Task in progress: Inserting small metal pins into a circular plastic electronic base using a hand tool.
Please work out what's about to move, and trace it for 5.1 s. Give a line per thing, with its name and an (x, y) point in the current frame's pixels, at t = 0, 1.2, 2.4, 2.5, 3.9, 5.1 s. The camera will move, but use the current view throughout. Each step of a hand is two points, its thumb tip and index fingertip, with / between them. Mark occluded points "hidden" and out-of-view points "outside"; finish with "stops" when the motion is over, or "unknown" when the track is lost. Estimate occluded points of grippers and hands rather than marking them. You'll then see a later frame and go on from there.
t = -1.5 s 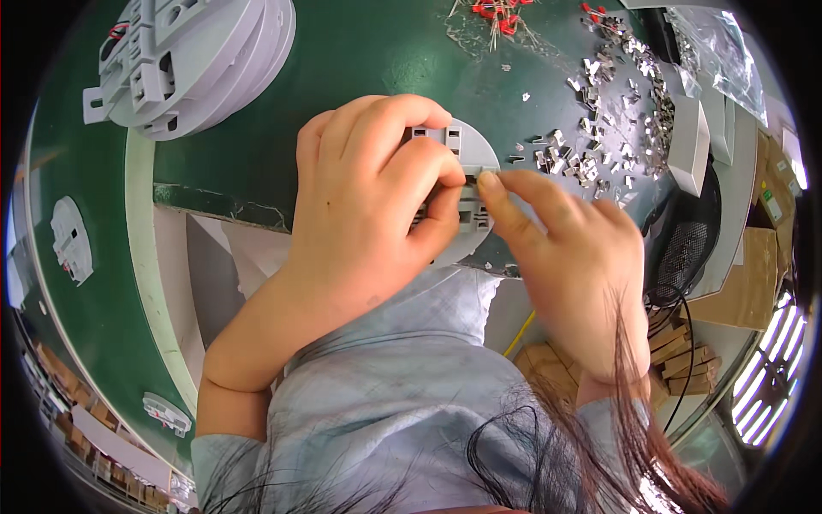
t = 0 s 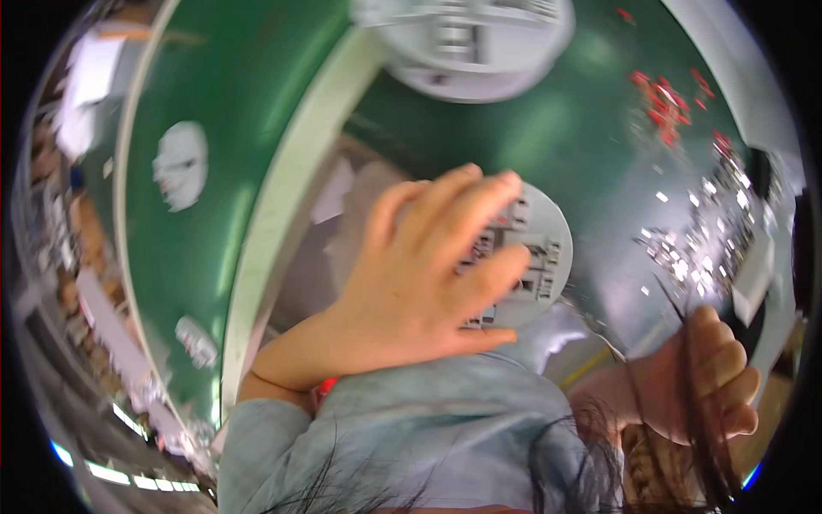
round gray plastic base: (507, 254) (268, 126) stops
round gray plastic base: (180, 164) (600, 249) (594, 217) (594, 217) (587, 210) (585, 197)
small dark-handled screwdriver: (681, 321) (664, 279) (684, 269) (683, 267) (663, 303) hidden
left hand: (481, 316)/(508, 241) (565, 280)/(626, 227) (641, 120)/(640, 105) (643, 123)/(643, 109) (575, 209)/(597, 203) (569, 195)/(590, 189)
right hand: (750, 411)/(702, 401) (649, 230)/(657, 222) (669, 216)/(687, 213) (668, 216)/(686, 212) (633, 260)/(652, 249) (620, 240)/(633, 214)

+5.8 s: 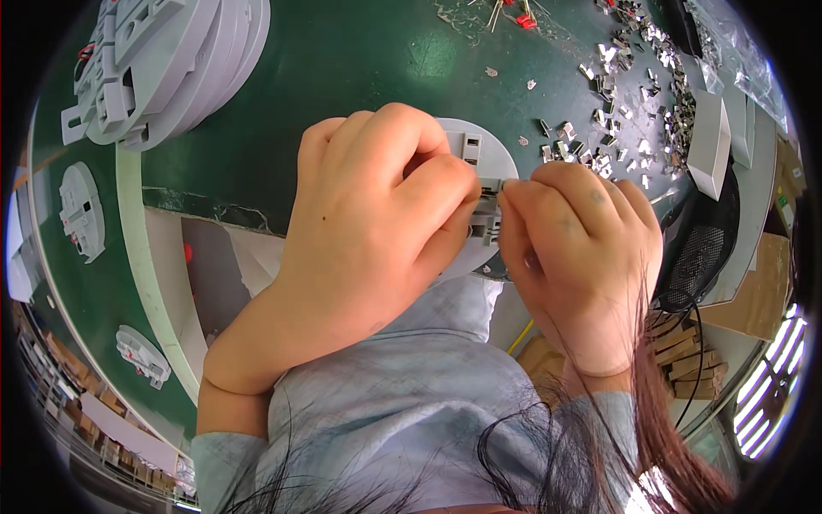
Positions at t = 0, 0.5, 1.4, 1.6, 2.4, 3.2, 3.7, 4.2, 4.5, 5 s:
round gray plastic base: (460, 197) (438, 221) (437, 213) (437, 211) (430, 211) (408, 214) (415, 211) (414, 191) (411, 195) (398, 207)
small dark-handled screwdriver: hidden (593, 245) (555, 263) (552, 261) (532, 300) (531, 252) (518, 240) (501, 224) (481, 216) (427, 213)
red LED with wire leads: (487, 193) (469, 210) (463, 210) (462, 210) (459, 209) (443, 204) (449, 189) (450, 183) hidden hidden
small metal clip: hidden (545, 163) (502, 216) (498, 213) (485, 225) (461, 208) hidden hidden hidden hidden
left hand: (438, 203)/(457, 193) (417, 207)/(430, 207) unknown
right hand: (525, 217)/(517, 195) (536, 191)/(533, 155) (501, 229)/(511, 220) (499, 227)/(509, 217) (498, 234)/(521, 259) (484, 220)/(478, 209) (487, 233)/(482, 204) (677, 424)/(570, 354) (685, 420)/(567, 343) (700, 339)/(538, 299)

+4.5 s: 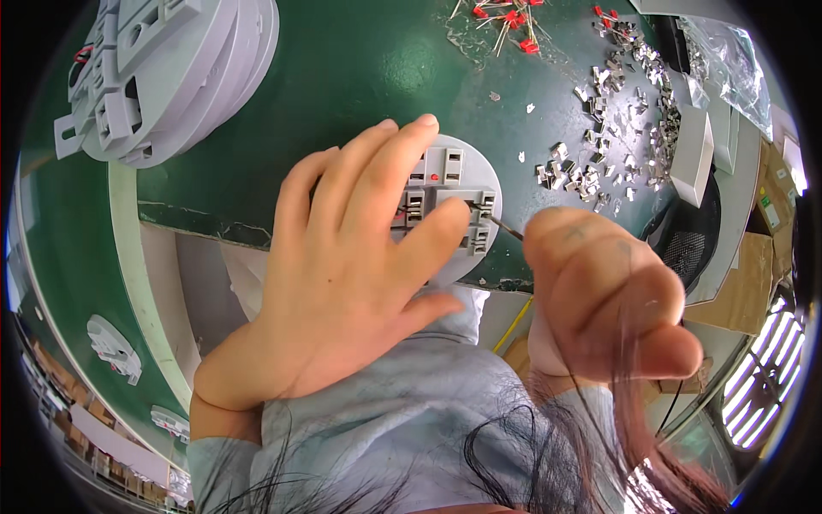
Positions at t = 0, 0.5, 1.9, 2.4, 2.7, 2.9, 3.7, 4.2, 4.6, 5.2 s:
round gray plastic base: (437, 209) (422, 222) (419, 191) (412, 170) (412, 170) (412, 170) (392, 182) (396, 178) (394, 175) (388, 176)
small dark-handled screwdriver: (516, 234) (492, 235) (534, 207) (536, 218) (584, 218) (592, 212) (502, 284) (532, 265) (514, 245) (504, 245)
left hand: (426, 280)/(452, 218) (402, 301)/(436, 225) (437, 231)/(465, 125) (474, 55)/(485, 43) (468, 61)/(482, 56) (469, 49)/(495, 48) (375, 171)/(389, 163) (374, 175)/(396, 164) (375, 179)/(395, 165) (372, 182)/(396, 169)
right hand: (693, 397)/(590, 344) (711, 328)/(576, 307) (510, 171)/(515, 164) (509, 184)/(516, 172) (537, 166)/(556, 165) (550, 154)/(569, 154) (441, 237)/(460, 230) (469, 222)/(497, 203) (473, 195)/(476, 182) (486, 196)/(469, 181)

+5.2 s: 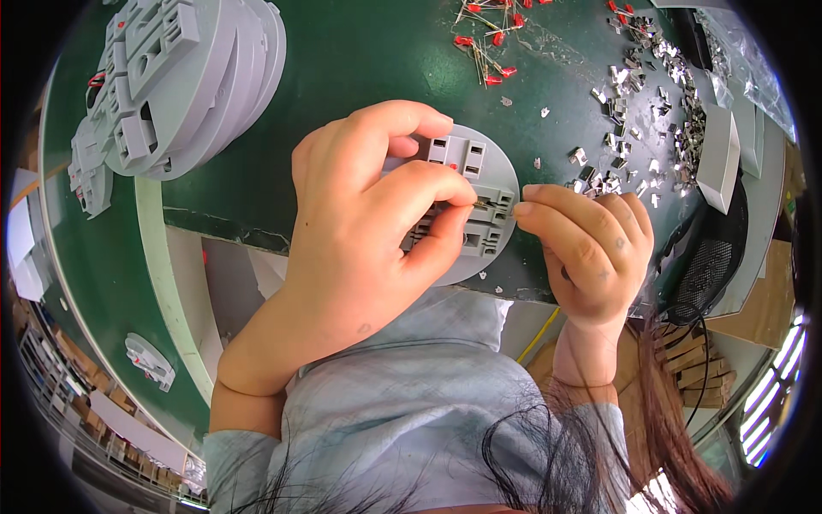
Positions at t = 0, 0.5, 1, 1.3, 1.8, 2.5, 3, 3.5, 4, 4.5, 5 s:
round gray plastic base: (450, 204) (453, 202) (448, 200) (440, 215) (437, 213) (443, 214) (444, 217) (448, 212) (441, 212) (448, 207) (434, 215)
small dark-handled screwdriver: (561, 270) (553, 271) (597, 217) (615, 191) (626, 244) (611, 240) (542, 280) (563, 262) (554, 265) (532, 283) (562, 263)
red LED with wire leads: (484, 202) (487, 201) (477, 190) (464, 201) (459, 203) (470, 202) (473, 204) (476, 206) (470, 205) (477, 200) (468, 210)
small metal clip: hidden hidden hidden hidden hidden hidden (495, 213) (512, 212) (505, 214) (501, 215) (488, 215)
left hand: (433, 208)/(457, 197) (436, 205)/(455, 195) (434, 191)/(443, 186) (429, 208)/(434, 199) (420, 209)/(427, 203) (428, 205)/(436, 200) (430, 203)/(441, 204) (429, 210)/(438, 206) (419, 210)/(431, 208) (425, 206)/(438, 202) (419, 219)/(426, 213)
right hand: (544, 218)/(529, 207) (528, 213)/(522, 198) (551, 235)/(537, 185) (599, 163)/(594, 141) (584, 194)/(588, 175) (569, 183)/(569, 176) (507, 227)/(508, 217) (511, 225)/(548, 218) (499, 228)/(555, 229) (505, 240)/(527, 244) (498, 235)/(502, 223)

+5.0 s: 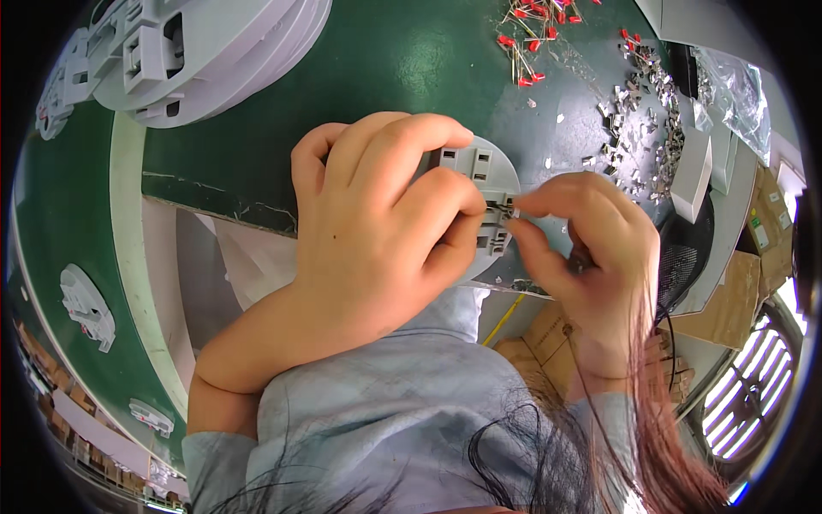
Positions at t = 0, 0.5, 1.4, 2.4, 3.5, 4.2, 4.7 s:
round gray plastic base: (462, 208) (472, 195) (465, 208) (81, 294) stops
round gray plastic base: (87, 307) (87, 307) (87, 307) (87, 307) (87, 307) (449, 160) (461, 154)
small dark-handled screwdriver: (579, 260) (565, 279) (540, 227) (571, 246) (653, 249) (595, 254) (581, 252)
left hand: (437, 211)/(455, 205) (443, 193)/(462, 189) (445, 254)/(478, 207) (125, 321)/(72, 347) (508, 61)/(498, 36) (459, 151)/(485, 145) (473, 143)/(495, 138)
right hand: (517, 231)/(528, 220) (548, 228)/(532, 218) (665, 439)/(585, 341) (717, 331)/(649, 324) (630, 217)/(624, 224) (555, 203)/(572, 192) (536, 207)/(559, 192)

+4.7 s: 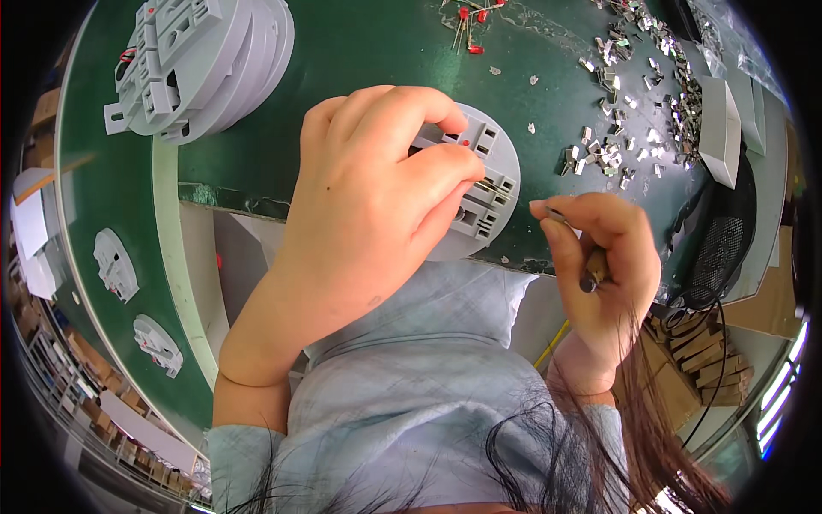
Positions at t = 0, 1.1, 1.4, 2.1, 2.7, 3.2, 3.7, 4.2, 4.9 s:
round gray plastic base: (459, 182) (474, 195) (460, 186) (450, 192) (470, 210) (478, 210) (483, 184) (477, 198) (457, 188)
small dark-handled screwdriver: (593, 272) (561, 244) (589, 225) (643, 184) (589, 209) (580, 213) (546, 195) (502, 174) (451, 172)
red LED with wire leads: (488, 186) hidden hidden (489, 148) (499, 139) (493, 131) (451, 129) (407, 129) (367, 137)
small metal clip: hidden hidden hidden (586, 134) (532, 158) (523, 158) (477, 146) (426, 136) (388, 146)
left hand: (447, 178)/(462, 171) (441, 172)/(466, 158) (440, 161)/(464, 145) (443, 149)/(459, 135) (444, 146)/(463, 130) (435, 140)/(455, 122) (417, 137)/(430, 114) (366, 146)/(365, 131) (338, 151)/(330, 136)
right hand: (539, 227)/(557, 208) (537, 196)/(526, 171) (539, 226)/(507, 174) (589, 140)/(590, 120) (534, 175)/(541, 159) (518, 176)/(547, 178) (512, 155)/(501, 139) (447, 150)/(439, 129) (407, 152)/(400, 138)

